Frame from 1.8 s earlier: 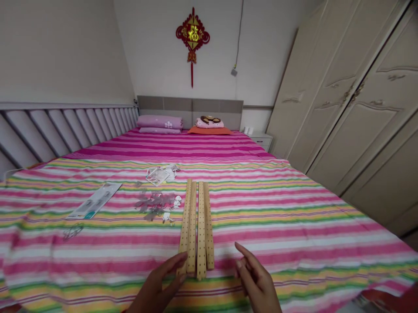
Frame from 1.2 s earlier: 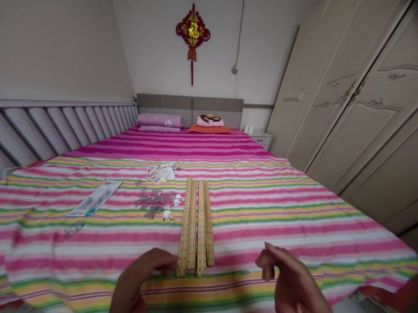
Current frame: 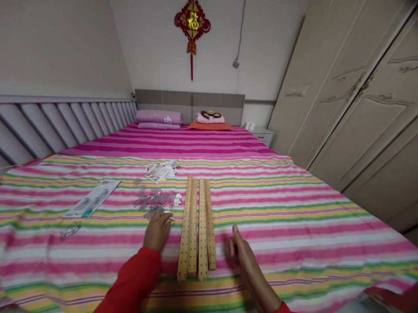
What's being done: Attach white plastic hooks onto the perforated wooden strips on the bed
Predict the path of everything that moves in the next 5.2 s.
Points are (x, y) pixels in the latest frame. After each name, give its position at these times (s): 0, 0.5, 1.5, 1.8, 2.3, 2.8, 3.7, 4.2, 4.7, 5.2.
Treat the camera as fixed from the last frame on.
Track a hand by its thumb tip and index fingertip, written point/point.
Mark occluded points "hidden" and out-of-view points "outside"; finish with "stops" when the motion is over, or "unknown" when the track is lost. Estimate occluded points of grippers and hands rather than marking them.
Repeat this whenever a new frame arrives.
white plastic hook: (171, 219) (170, 215) (208, 241) (213, 249) (215, 249) (217, 252) stops
left hand: (171, 220)/(173, 216) (172, 217)/(169, 214) (205, 247)/(203, 243) (211, 253)/(209, 249) (215, 256)/(211, 253) (215, 248)/(214, 248) (207, 250)/(214, 246) (205, 259)/(215, 252) (201, 258)/(210, 247) (204, 247)/(211, 234)
right hand: (235, 225)/(234, 255) (221, 241)/(222, 262) (219, 257)/(222, 254) (219, 252)/(219, 250) (222, 247)/(222, 248) (219, 258)/(220, 265) (222, 247)/(222, 263) (216, 246)/(221, 264) (220, 243)/(219, 264) (214, 270)/(211, 267)

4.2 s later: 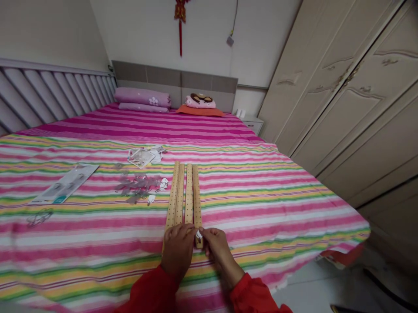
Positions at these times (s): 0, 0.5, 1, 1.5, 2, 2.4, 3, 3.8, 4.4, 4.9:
white plastic hook: (152, 198) (152, 198) (152, 198) (152, 198) (151, 199) (163, 204) (201, 206) (202, 211) (202, 214) (203, 215)
left hand: (189, 238)/(199, 231) (186, 237)/(195, 227) (189, 228)/(196, 216) (195, 223)/(201, 213) (151, 203)/(148, 203) (158, 201)/(158, 202) (194, 207)/(196, 209) (196, 213)/(199, 213) (192, 221)/(201, 214) (191, 223)/(203, 214)
right hand: (200, 226)/(204, 241) (204, 223)/(203, 241) (197, 247)/(195, 244) (203, 246)/(200, 243) (217, 236)/(215, 236) (215, 222)/(215, 224) (208, 210)/(208, 212) (203, 208)/(204, 212) (204, 211)/(206, 215) (202, 212)/(205, 214)

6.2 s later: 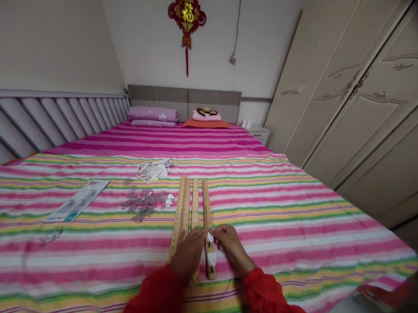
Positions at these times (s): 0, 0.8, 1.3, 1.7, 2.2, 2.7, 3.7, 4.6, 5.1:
white plastic hook: hidden hidden (170, 215) (180, 212) (178, 221) (175, 218) (200, 219) (211, 216) (214, 215)
white plastic hook: hidden (166, 203) (160, 207) (167, 206) (168, 212) (168, 213) (165, 214) (171, 213) (171, 213)
left hand: (198, 243)/(208, 231) (166, 205)/(164, 205) (159, 210)/(156, 207) (166, 211)/(165, 208) (167, 217)/(165, 215) (168, 218)/(165, 214) (166, 215)/(161, 212) (213, 223)/(210, 212) (209, 222)/(210, 215)
right hand: (209, 227)/(217, 235) (216, 220)/(219, 235) (214, 222)/(219, 233) (184, 221)/(184, 211) (177, 223)/(177, 220) (176, 221)/(174, 223) (201, 217)/(203, 218) (215, 217)/(215, 219) (217, 222)/(211, 222)

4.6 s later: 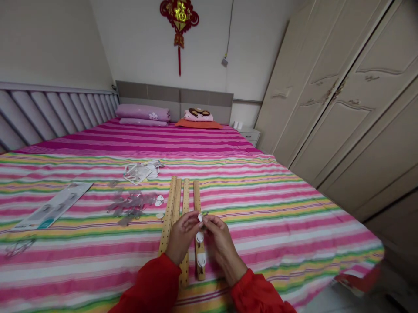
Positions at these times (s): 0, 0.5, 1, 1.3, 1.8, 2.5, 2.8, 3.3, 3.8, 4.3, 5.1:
white plastic hook: (160, 216) (160, 216) (160, 216) (160, 216) (160, 216) (160, 216) (160, 216) (160, 216) (160, 216) (155, 214) (192, 210)
left hand: (203, 224)/(199, 213) (198, 223)/(200, 216) (202, 218)/(200, 215) (191, 218)/(196, 216) (189, 227)/(199, 219) (190, 229)/(199, 221) (190, 229)/(200, 221) (192, 230)/(199, 220) (155, 221)/(156, 215) (155, 217)/(156, 214) (194, 212)/(197, 199)
right hand: (204, 218)/(205, 220) (206, 223)/(200, 223) (205, 212)/(207, 210) (202, 213)/(202, 214) (201, 215)/(200, 216) (200, 215)/(202, 216) (200, 215)/(204, 216) (199, 214)/(204, 217) (204, 210)/(205, 219) (206, 210)/(206, 219) (195, 207)/(196, 202)

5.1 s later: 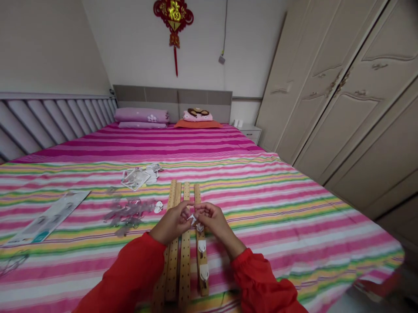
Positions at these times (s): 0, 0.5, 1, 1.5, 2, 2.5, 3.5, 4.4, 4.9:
white plastic hook: (192, 218) (197, 214) (201, 204) (199, 209) stops
white plastic hook: hidden hidden hidden hidden hidden hidden hidden (157, 215) (158, 223)
left hand: (194, 220)/(197, 205) (198, 212)/(194, 205) (201, 201)/(197, 196) (198, 211)/(199, 207) (195, 212)/(199, 209) (194, 216)/(202, 211) (166, 207)/(172, 202) (151, 213)/(149, 211) (153, 218)/(152, 216)
right hand: (194, 215)/(196, 209) (201, 212)/(201, 209) (203, 203)/(203, 205) (201, 208)/(204, 209) (201, 211)/(205, 212) (200, 210)/(205, 212) (202, 207)/(206, 215) (204, 206)/(207, 211) (157, 220)/(162, 222)

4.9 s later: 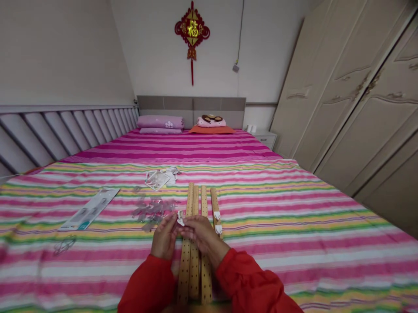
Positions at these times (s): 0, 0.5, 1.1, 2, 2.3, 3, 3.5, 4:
white plastic hook: (181, 222) (188, 225) (210, 215) (219, 204) (219, 200) (216, 202) stops
white plastic hook: (180, 215) (174, 218) (177, 220) (180, 225) stops
left hand: (176, 216)/(175, 215) (171, 220)/(169, 216) (196, 224)/(197, 218) (220, 211)/(217, 209) (213, 203)/(213, 202) (208, 208)/(215, 202) (208, 211)/(216, 203) (208, 211)/(216, 203)
right hand: (181, 218)/(185, 220) (190, 223)/(191, 220) (211, 215)/(210, 211) (220, 202)/(220, 201) (220, 197)/(221, 196) (217, 199)/(217, 199) stops

